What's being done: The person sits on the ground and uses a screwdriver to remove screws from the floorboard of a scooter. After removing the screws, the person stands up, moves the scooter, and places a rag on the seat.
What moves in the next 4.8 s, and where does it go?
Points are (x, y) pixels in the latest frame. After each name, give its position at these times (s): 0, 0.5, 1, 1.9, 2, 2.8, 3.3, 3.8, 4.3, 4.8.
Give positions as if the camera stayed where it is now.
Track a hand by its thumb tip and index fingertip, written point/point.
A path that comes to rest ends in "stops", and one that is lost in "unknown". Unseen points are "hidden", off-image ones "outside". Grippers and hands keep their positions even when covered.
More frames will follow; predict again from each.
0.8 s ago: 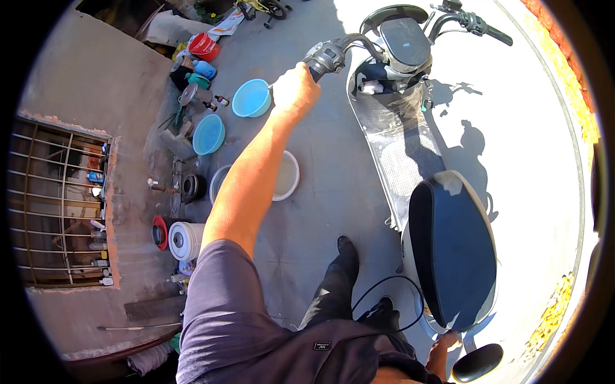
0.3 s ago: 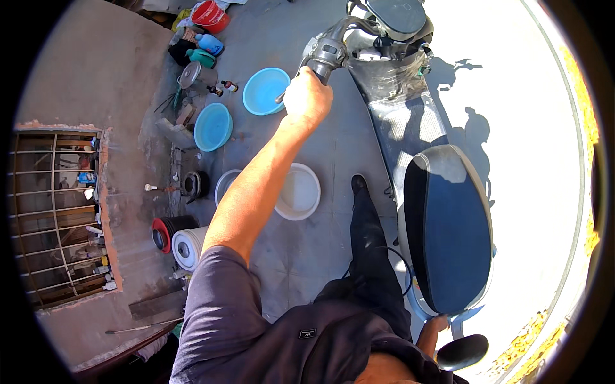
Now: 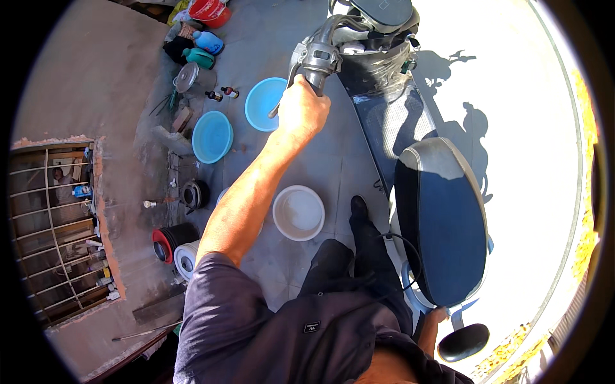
electric scooter with black seat: (411, 149) (376, 109) (312, 54) (266, 4) (265, 2) outside outside outside outside outside
left hand: (318, 96)/(302, 88) (246, 57)/(238, 51) (198, 15)/(196, 13) outside outside outside outside outside outside outside
right hand: (440, 299)/(436, 304) (440, 278)/(438, 284) (411, 215)/(410, 224) (354, 103)/(360, 117) (347, 93)/(353, 107) (312, 40)/(315, 50) (313, 36)/(315, 45) (315, 32)/(319, 39) (323, 29)/(327, 38) outside

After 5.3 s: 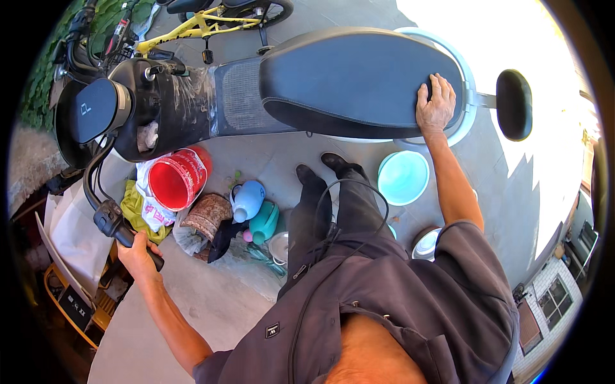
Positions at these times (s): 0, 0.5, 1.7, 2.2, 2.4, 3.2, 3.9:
electric scooter with black seat: (264, 94) (271, 91) (270, 84) (264, 75) (352, 54) stops
left hand: (140, 229)/(137, 233) (144, 227)/(141, 230) (155, 237)/(152, 240) (150, 238)/(141, 241) (150, 245)/(126, 246) (415, 88)/(424, 62) (447, 107)/(441, 67)
right hand: (426, 86)/(433, 76) (437, 87)/(443, 78) (444, 77)/(451, 65) (450, 70)/(456, 57) (462, 87)/(469, 73) (331, 278)/(321, 271) (416, 283)/(409, 277)

